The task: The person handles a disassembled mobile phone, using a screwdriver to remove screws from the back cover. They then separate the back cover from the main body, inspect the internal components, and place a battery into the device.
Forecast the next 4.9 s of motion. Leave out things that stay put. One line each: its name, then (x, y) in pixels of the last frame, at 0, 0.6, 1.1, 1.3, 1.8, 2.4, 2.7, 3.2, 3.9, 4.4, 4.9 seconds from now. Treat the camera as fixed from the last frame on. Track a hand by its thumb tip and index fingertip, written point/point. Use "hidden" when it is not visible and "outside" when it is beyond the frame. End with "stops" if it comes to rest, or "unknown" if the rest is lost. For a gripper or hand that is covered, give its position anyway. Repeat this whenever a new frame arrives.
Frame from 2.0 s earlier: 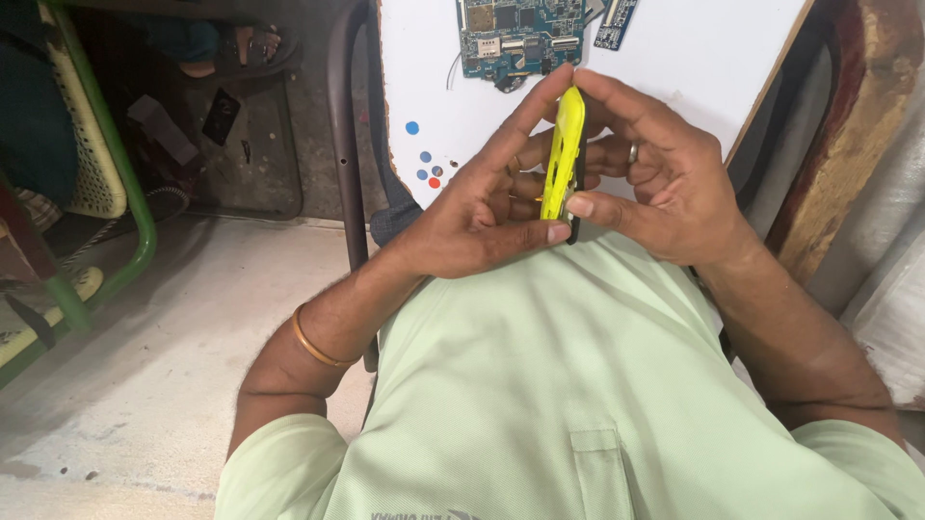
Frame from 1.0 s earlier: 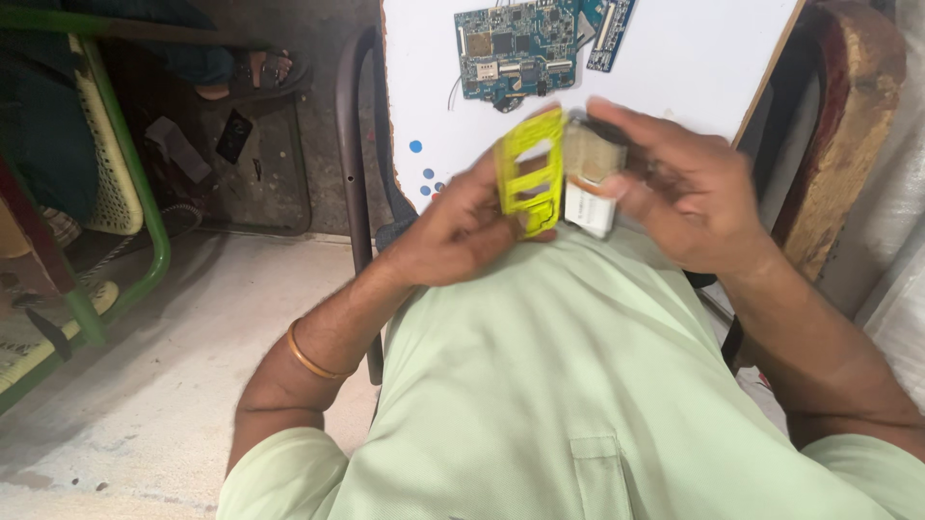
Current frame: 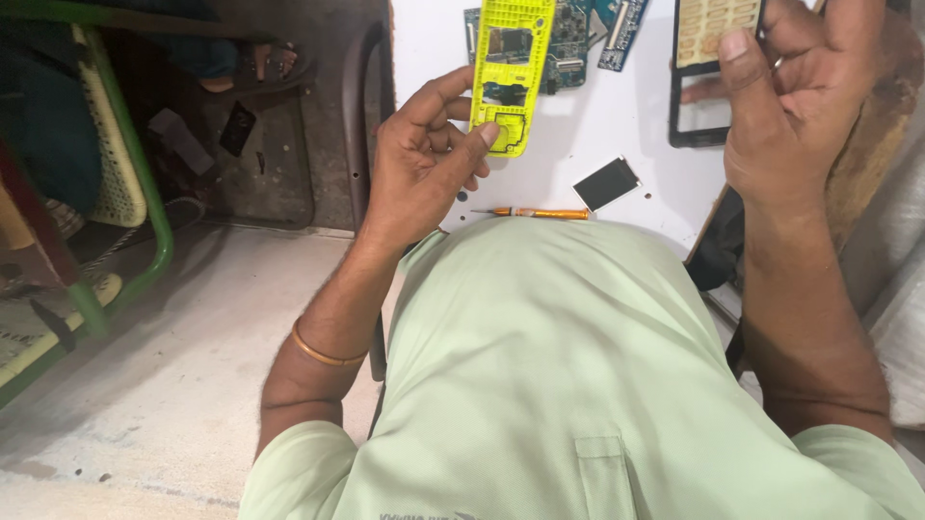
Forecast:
neon yellow phone back housing: (512, 72) (536, 157) (521, 169) stops
black phone front housing with keypad: (714, 61) (685, 48) (677, 55) (677, 59) (635, 105) (495, 27) (476, 23) (445, 62) (479, 77) (515, 90) (553, 101)
small LCD screen with white back: (606, 183) (606, 183) (606, 183) (606, 183) (606, 183) (606, 183) (595, 191) (653, 110) (674, 119) (675, 138) (671, 140)
left hand: (487, 132)/(481, 71) (512, 132)/(507, 113) (573, 484)/(637, 455) outside (603, 398)/(653, 367) (457, 73)/(441, 49) (459, 79)/(449, 18) (472, 109)/(462, 72) (493, 130)/(478, 109) (516, 142)/(486, 135) (544, 159)/(506, 146)
right hand: (732, 45)/outside (704, 37)/outside (708, 41)/(741, 7) (705, 44)/(735, 9) (651, 84)/(662, 51) (617, 162)/(635, 99) (612, 215)/(595, 170) (656, 124)/(681, 81) (686, 127)/(695, 114) (702, 132)/(691, 126) (705, 129)/(685, 127)

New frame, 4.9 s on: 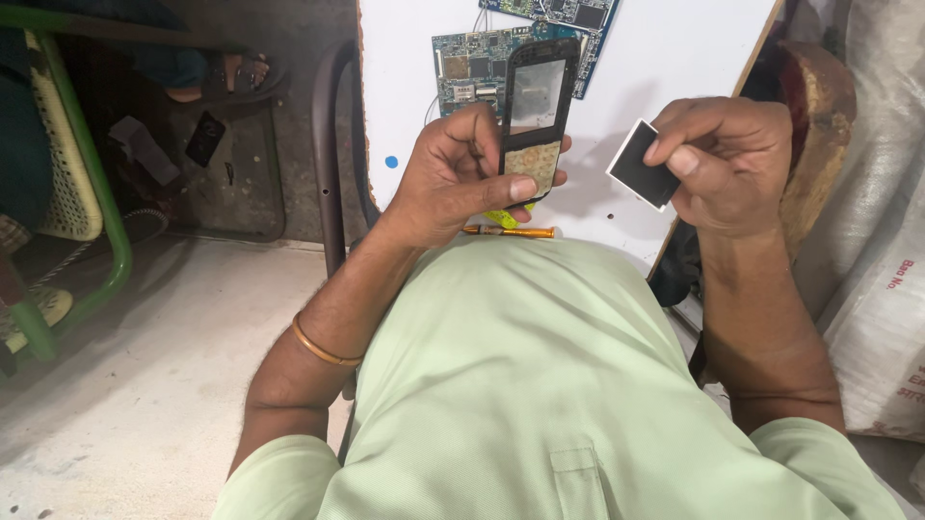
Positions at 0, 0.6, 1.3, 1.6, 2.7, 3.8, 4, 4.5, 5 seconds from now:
black phone front housing with keypad: (536, 124) (529, 121) (551, 129) (555, 123) (557, 114) (576, 142) (565, 165) (570, 167) (564, 178)
small LCD screen with white back: (647, 165) (683, 195) (639, 110) (646, 88) (653, 90) (607, 121) (585, 143) (579, 153) (568, 168)
left hand: (527, 180)/(490, 167) (525, 184)/(491, 165) (523, 165)/(493, 151) (530, 156)/(500, 145) (529, 148)/(520, 108) (546, 173)/(554, 115) (556, 177)/(562, 119) (551, 170)/(556, 128) (551, 169)/(562, 141)
right hand: (679, 155)/(661, 153) (786, 258)/(690, 197) (648, 131)/(684, 51) (659, 97)/(667, 37) (664, 107)/(697, 67) (627, 119)/(635, 84) (599, 133)/(602, 103) (588, 146)/(597, 113) (588, 158)/(591, 131)

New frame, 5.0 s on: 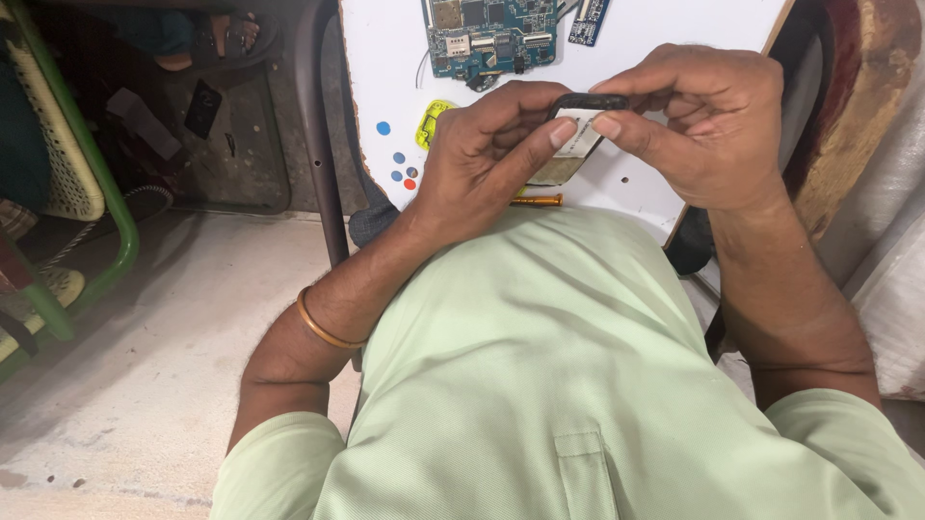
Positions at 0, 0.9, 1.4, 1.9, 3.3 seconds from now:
black phone front housing with keypad: (575, 142) (581, 105) (577, 107) (552, 93) (603, 94)
small LCD screen with white back: (580, 130) (581, 79) (579, 81) (551, 65) (607, 75)
left hand: (561, 132)/(572, 100) (554, 124)/(551, 106) (557, 124)/(547, 115) (533, 113)/(525, 105) (568, 133)/(572, 112)
right hand: (602, 117)/(605, 87) (606, 91)/(606, 62) (599, 93)/(600, 72) (676, 49)/(654, 51) (627, 86)/(634, 83)

